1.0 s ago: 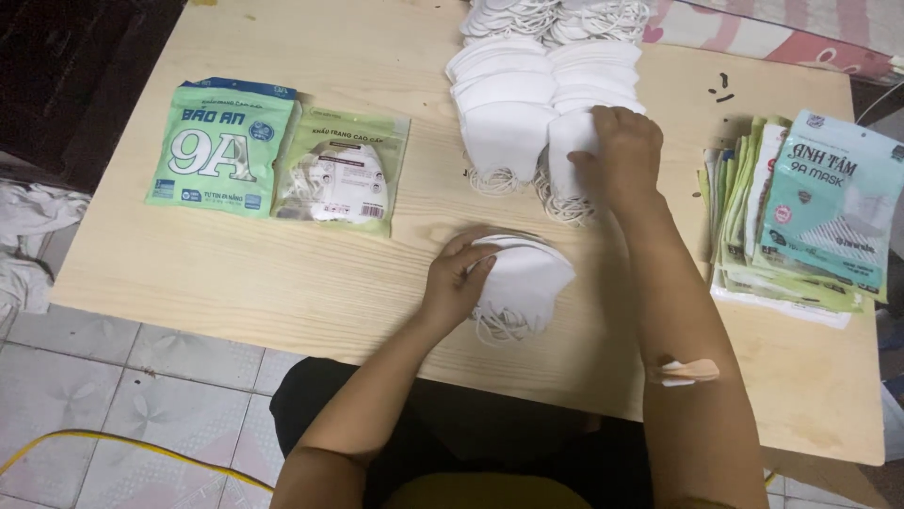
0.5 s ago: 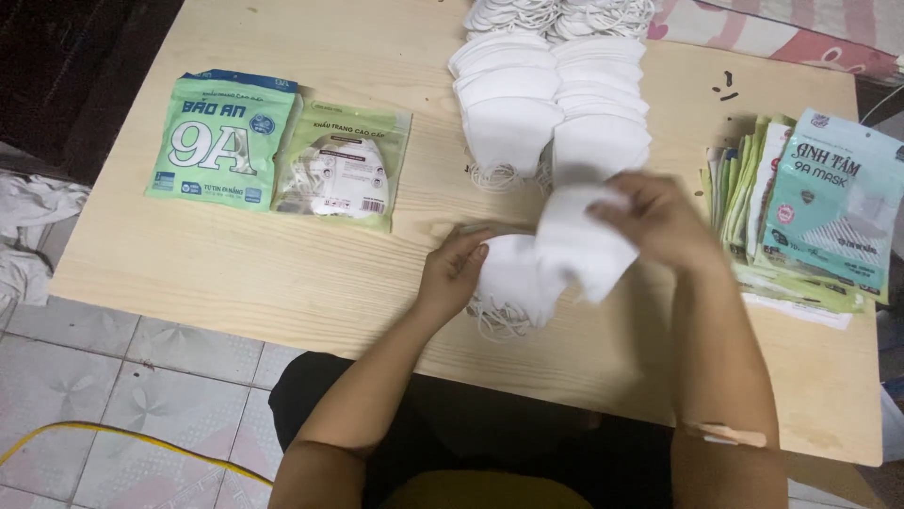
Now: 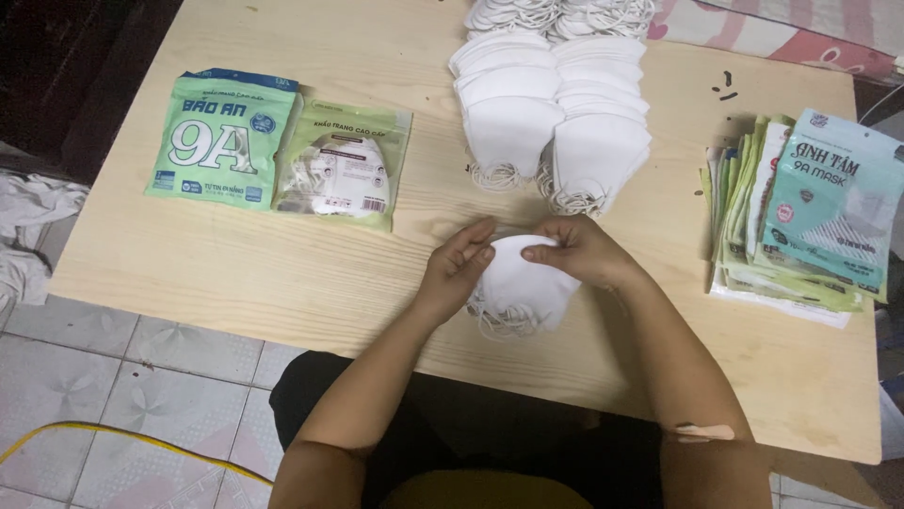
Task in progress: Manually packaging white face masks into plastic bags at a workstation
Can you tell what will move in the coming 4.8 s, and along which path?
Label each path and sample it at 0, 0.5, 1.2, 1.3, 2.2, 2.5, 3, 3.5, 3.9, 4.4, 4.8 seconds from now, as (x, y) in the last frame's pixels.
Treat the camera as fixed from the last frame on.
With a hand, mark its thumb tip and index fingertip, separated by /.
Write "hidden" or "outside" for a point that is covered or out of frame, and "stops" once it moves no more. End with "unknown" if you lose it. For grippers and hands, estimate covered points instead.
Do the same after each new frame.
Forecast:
stack of white face masks: (520, 287) (506, 283) (522, 167) (521, 168) (535, 164) stops
white face mask: (527, 276) (499, 264) (509, 276) (508, 277) (491, 273) (487, 273) hidden hidden hidden hidden hidden
white face mask: hidden hidden hidden hidden (531, 266) (522, 265) (514, 267) (514, 266) (515, 267) (511, 266) (476, 261)
white face mask: hidden hidden hidden hidden hidden hidden (532, 192) (531, 200) (533, 200) (576, 201) (521, 248)
left hand: (490, 248)/(491, 220) (438, 237)/(441, 220) (475, 253)/(482, 245) (484, 256)/(487, 246) (492, 242)/(495, 230) (487, 237)/(498, 231) (491, 243)/(498, 231) (492, 243)/(497, 229) (494, 244)/(499, 228) (485, 244)/(493, 235) (472, 234)/(480, 225)
right hand: (524, 255)/(526, 250) (525, 273)/(517, 216) (536, 180)/(549, 137) (538, 182)/(546, 146) (541, 242)/(544, 232) (528, 242)/(532, 232) (542, 204)/(568, 175) (575, 201)/(582, 199) (574, 205)/(583, 199) (639, 191)/(636, 189) (561, 225)/(557, 225)

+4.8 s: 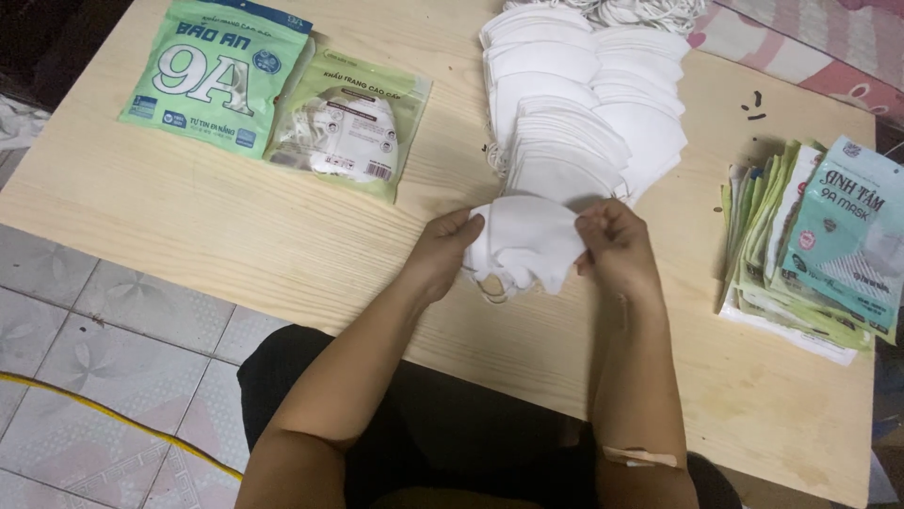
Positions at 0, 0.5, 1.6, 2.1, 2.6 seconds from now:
white face mask: (535, 240) (517, 245) (484, 249) hidden hidden
white face mask: hidden (559, 181) (544, 242) (515, 247) (515, 251)
right hand: (582, 220)/(579, 220) (557, 224)/(556, 220) (577, 223)/(585, 217) (550, 226)/(560, 228) (603, 198)/(608, 196)

